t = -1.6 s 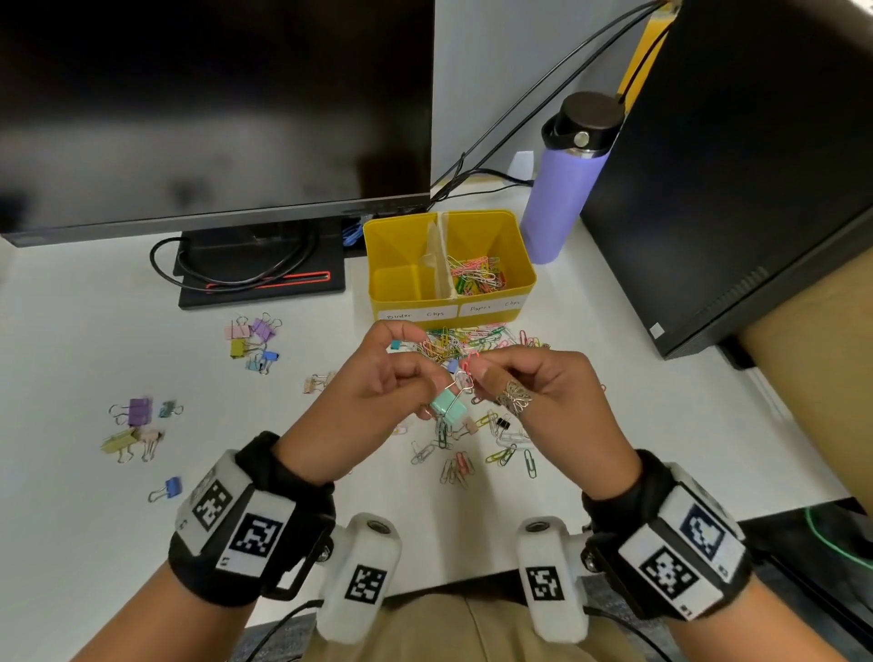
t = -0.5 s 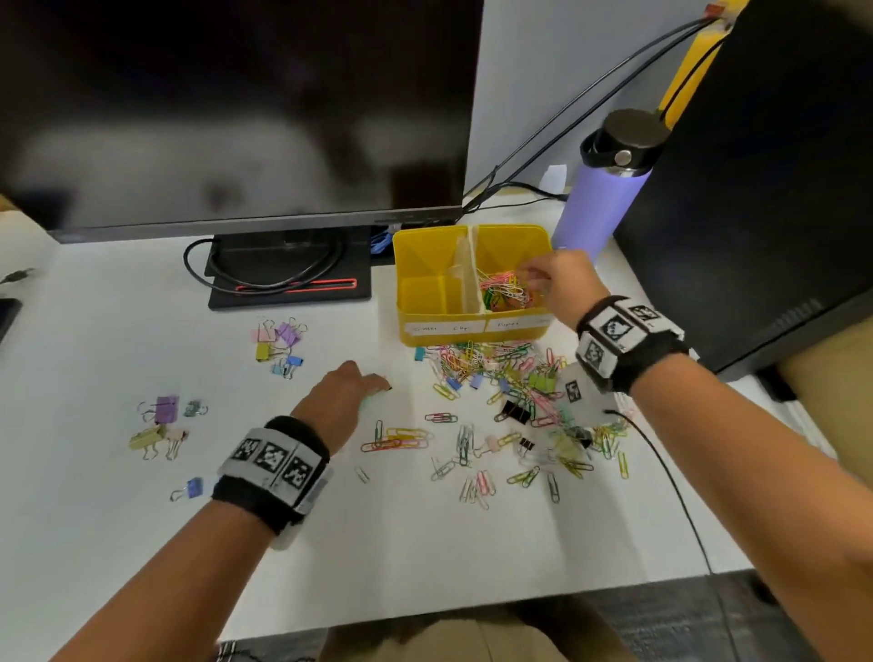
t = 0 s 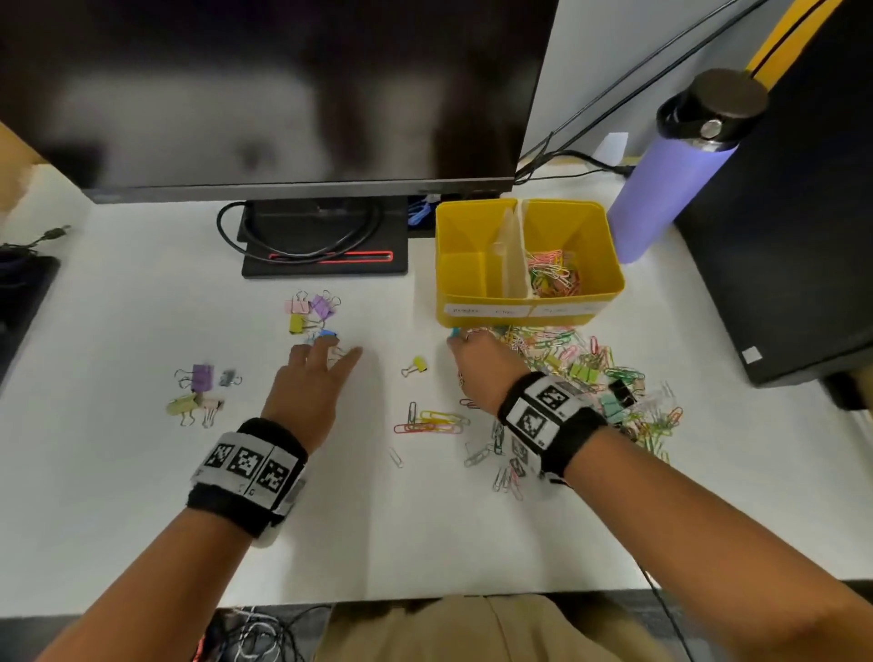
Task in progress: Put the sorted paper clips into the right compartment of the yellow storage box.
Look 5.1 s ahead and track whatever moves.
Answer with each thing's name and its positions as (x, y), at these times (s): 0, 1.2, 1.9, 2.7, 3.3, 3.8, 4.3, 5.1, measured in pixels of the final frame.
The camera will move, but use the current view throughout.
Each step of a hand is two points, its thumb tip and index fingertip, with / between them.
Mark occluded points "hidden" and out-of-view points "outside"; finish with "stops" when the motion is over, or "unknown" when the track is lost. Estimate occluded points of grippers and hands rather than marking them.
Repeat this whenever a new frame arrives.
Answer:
small teal binder clip: (457, 333) hidden (405, 344) stops
olive yellow binder clip: hidden hidden hidden hidden hidden (537, 392) (494, 368) (432, 335)
left hand: (313, 402)/(353, 353) (469, 280)/(473, 253) (477, 393)/(488, 348) (509, 414)/(509, 380) (510, 398)/(497, 391) (492, 399)/(500, 392) (425, 377)/(420, 382) (404, 484)/(390, 439)
right hand: (476, 359)/(458, 341) (496, 374)/(485, 343) (502, 399)/(503, 386) (549, 405)/(535, 405) (555, 411)/(538, 403) (553, 396)/(550, 398) (512, 369)/(499, 359) (485, 440)/(471, 394)

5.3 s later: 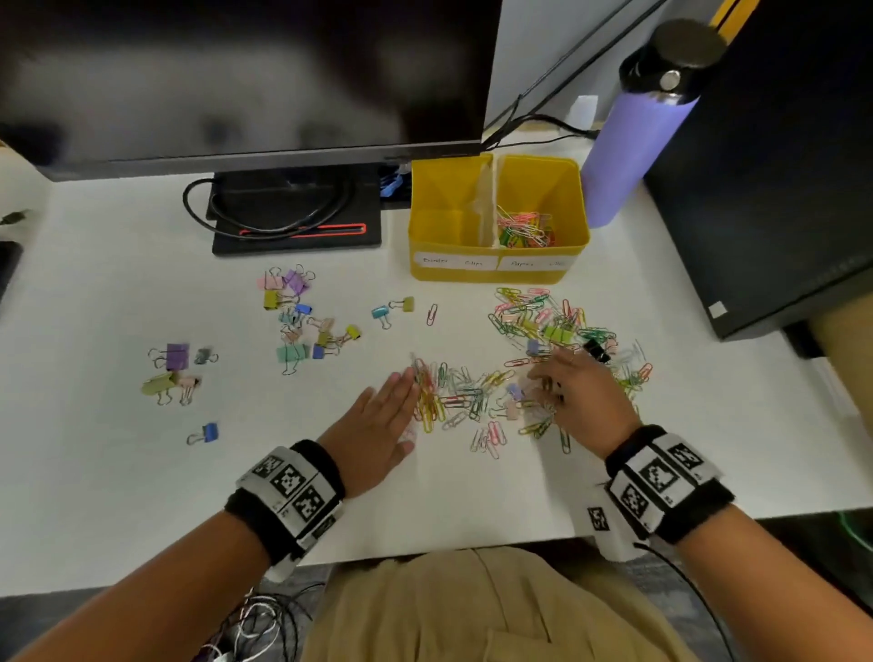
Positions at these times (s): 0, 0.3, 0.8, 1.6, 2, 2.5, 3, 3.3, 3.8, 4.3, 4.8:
periwinkle binder clip: (514, 390) (515, 393) (519, 398) (499, 393) (501, 383) hidden hidden hidden (374, 305) stops
bunch of colored paper clips: (457, 396) (490, 415) (474, 425) (445, 418) (445, 418) (445, 418) (445, 418) (445, 418) (424, 415) (491, 424) (482, 422)
left hand: (408, 443)/(396, 410) (474, 400)/(495, 356) (446, 425)/(462, 380) (417, 446)/(421, 400) (422, 447)/(424, 399) (489, 393)/(490, 365) (482, 373)/(482, 351) (371, 335)/(395, 303) (403, 416)/(391, 376) (486, 409)/(483, 360) (517, 415)/(530, 373)
right hand: (541, 396)/(531, 380) (519, 406)/(517, 390) (516, 416)/(507, 388) (499, 402)/(491, 389) (496, 388)/(493, 379) (530, 371)/(551, 361) (544, 364)/(550, 358) (438, 303)/(433, 303) (444, 428)/(434, 376) (560, 427)/(546, 419) (614, 432)/(598, 423)

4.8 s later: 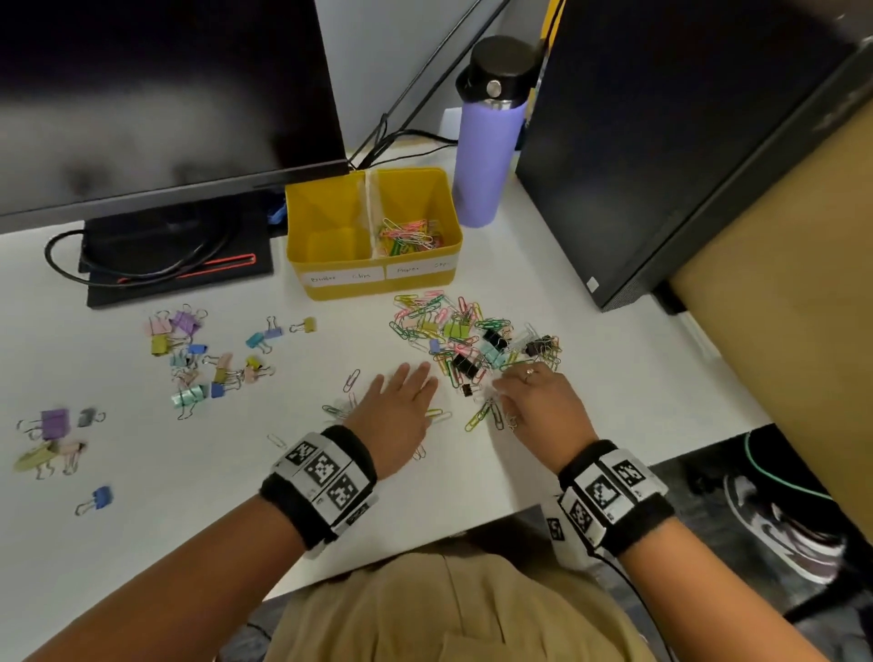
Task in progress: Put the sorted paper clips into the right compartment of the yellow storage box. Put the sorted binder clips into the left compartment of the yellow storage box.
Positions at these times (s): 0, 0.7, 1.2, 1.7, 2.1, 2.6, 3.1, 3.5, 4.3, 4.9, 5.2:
tiny black binder clip: (467, 390) (383, 352) (280, 380) stops
black binder clip: (535, 348) (535, 348) (535, 348) (535, 348) (535, 348) (537, 347) (540, 346) (533, 341) (555, 299) stops
black binder clip: (495, 340) (495, 340) (495, 340) (495, 340) (495, 340) (495, 340) (495, 340) hidden hidden hidden (328, 313)
bunch of colored paper clips: (387, 427) (378, 426) (366, 421) (406, 402) (449, 368) (415, 224) (411, 238) stops
left hand: (423, 414)/(432, 372) (375, 345)/(379, 344) (326, 466)/(287, 410) (372, 426)/(374, 395) (345, 391)/(351, 373) (405, 183)/(401, 195) (469, 346)/(477, 317) (484, 361)/(513, 330) (487, 350)/(508, 336) (376, 319)/(373, 324) (322, 326)/(320, 326)
right hand: (515, 411)/(501, 406) (477, 419)/(468, 406) (378, 460)/(388, 382) (427, 408)/(420, 381) (431, 362)/(425, 365) (423, 198)/(427, 196) (528, 355)/(532, 335) (549, 340)/(542, 335) (529, 397)/(531, 373) (514, 312)/(512, 295) (471, 319)/(457, 306)

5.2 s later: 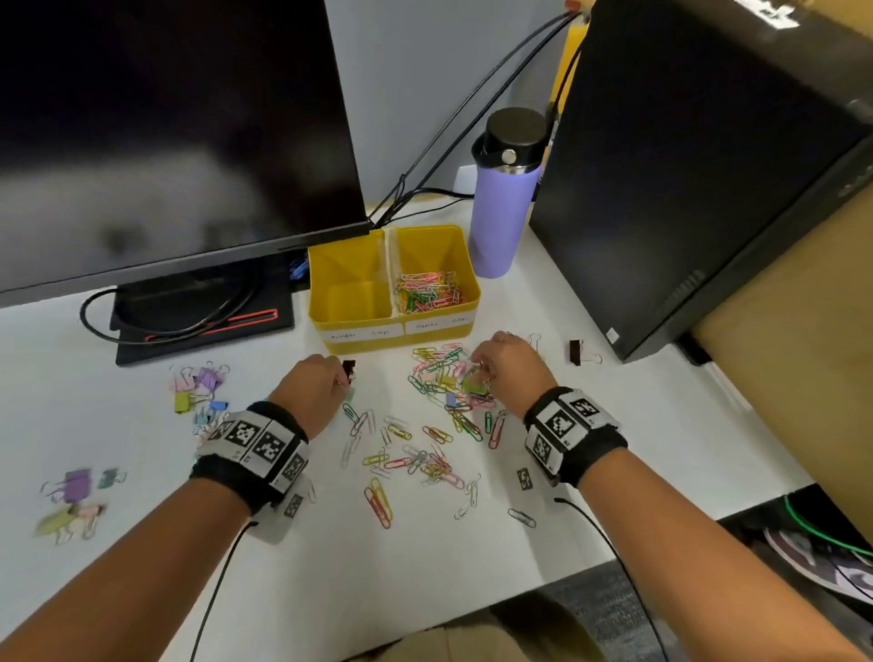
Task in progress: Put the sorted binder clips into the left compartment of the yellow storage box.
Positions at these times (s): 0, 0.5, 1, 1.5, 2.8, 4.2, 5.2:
black binder clip: (348, 369) (308, 382) stops
lime green binder clip: (475, 385) (504, 334) stops
small light blue binder clip: (452, 400) (452, 400) (449, 402) (446, 403) hidden hidden (516, 361)
pile of colored paper clips: (443, 403) (443, 403) (443, 403) (443, 403) (443, 403) (501, 446) (458, 458)
left hand: (342, 383)/(339, 382) (412, 377)/(419, 374) (416, 388)/(417, 369) (422, 412)/(411, 400) (401, 494)/(373, 415) (473, 428)/(458, 381) (447, 407)/(467, 364)
right hand: (491, 372)/(475, 359) (516, 339)/(509, 336) (473, 400)/(453, 403) (445, 414)/(448, 405) (488, 348)/(481, 337) (533, 448)/(532, 404) (499, 443)/(484, 420)

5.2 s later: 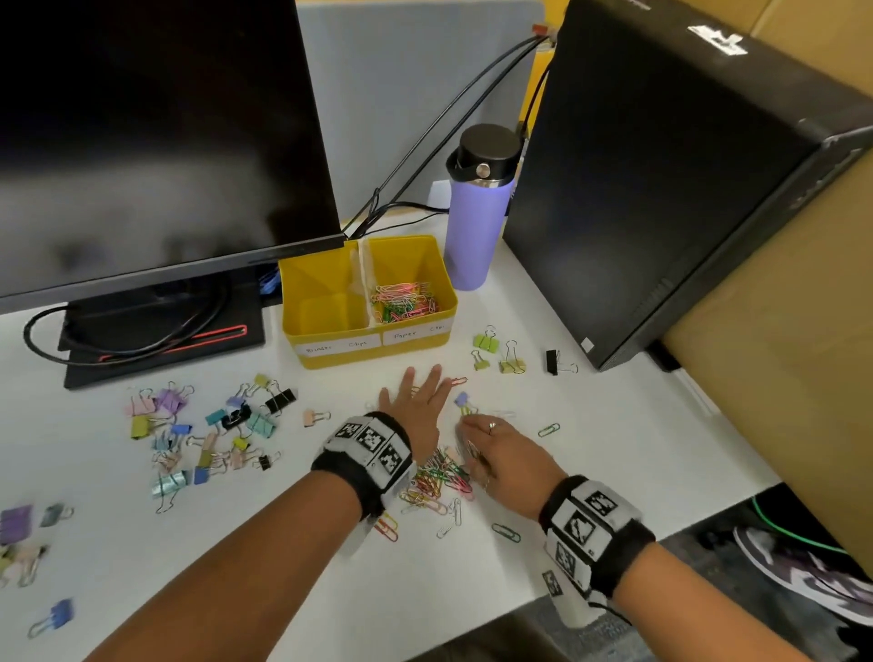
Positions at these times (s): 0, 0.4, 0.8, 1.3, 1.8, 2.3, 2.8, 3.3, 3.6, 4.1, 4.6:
pile of colored paper clips: (439, 475) (448, 465) (420, 473) (420, 473) (420, 473) (420, 473) (426, 473) (426, 464) (426, 461) (424, 297) (403, 302)
left hand: (427, 422)/(446, 377) (434, 487)/(420, 428) (401, 523)/(381, 437) (455, 452)/(452, 435) (380, 398)/(368, 398) (266, 493)/(269, 488) (376, 459)/(376, 432) (376, 452)/(388, 433) (377, 410)/(376, 410) (408, 264)/(393, 270) (387, 393)/(370, 369)
right hand: (480, 457)/(464, 434) (502, 470)/(497, 437) (464, 403)/(470, 395) (511, 390)/(497, 378) (485, 466)/(498, 437) (506, 501)/(503, 470) (466, 486)/(467, 456) (482, 465)/(462, 450) (487, 460)/(473, 452) (456, 293)/(459, 278) (439, 309)/(430, 295)

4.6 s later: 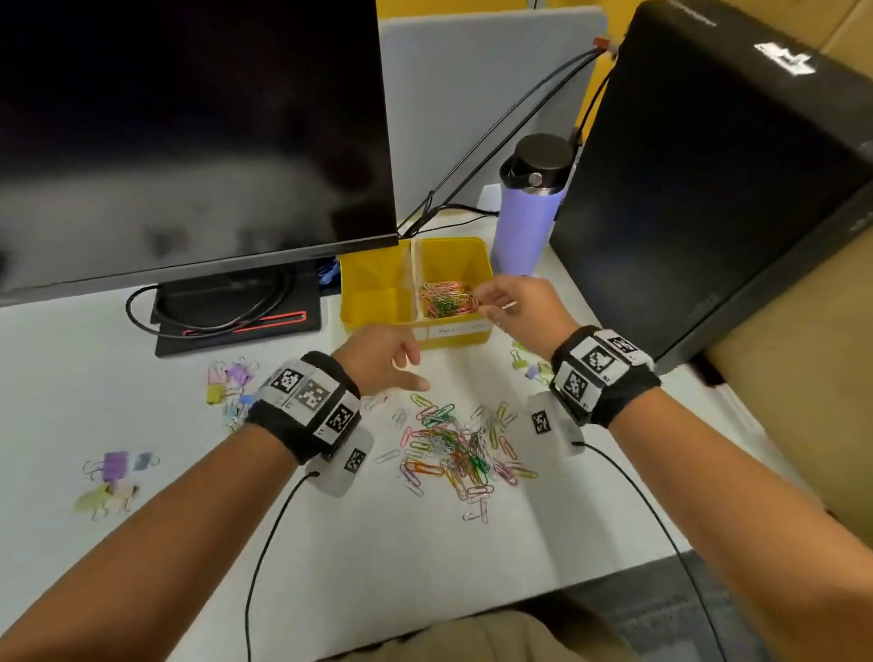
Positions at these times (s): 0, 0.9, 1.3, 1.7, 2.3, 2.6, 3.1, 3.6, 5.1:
tiny black binder clip: (315, 435) (315, 435) (315, 435) (315, 435) (315, 435) (315, 435) (315, 435) (315, 435) (326, 455)
handful of colored paper clips: (457, 450) (455, 453) (449, 451) (479, 439) (497, 353) (463, 289) (469, 299) (451, 300) (451, 300)
left hand: (431, 383)/(416, 360) (427, 477)/(394, 409) (409, 471)/(384, 406) (471, 478)/(455, 422) (420, 398)/(427, 403) (450, 272)/(456, 279) (472, 288)/(475, 279) (447, 493)/(405, 418) (383, 502)/(346, 445)
right hand: (484, 309)/(476, 295) (487, 473)/(473, 417) (488, 464)/(473, 417) (524, 443)/(496, 415) (492, 361)/(484, 345) (481, 278)/(475, 260) (530, 361)/(499, 340) (508, 421)/(471, 389) (453, 440)/(430, 425)

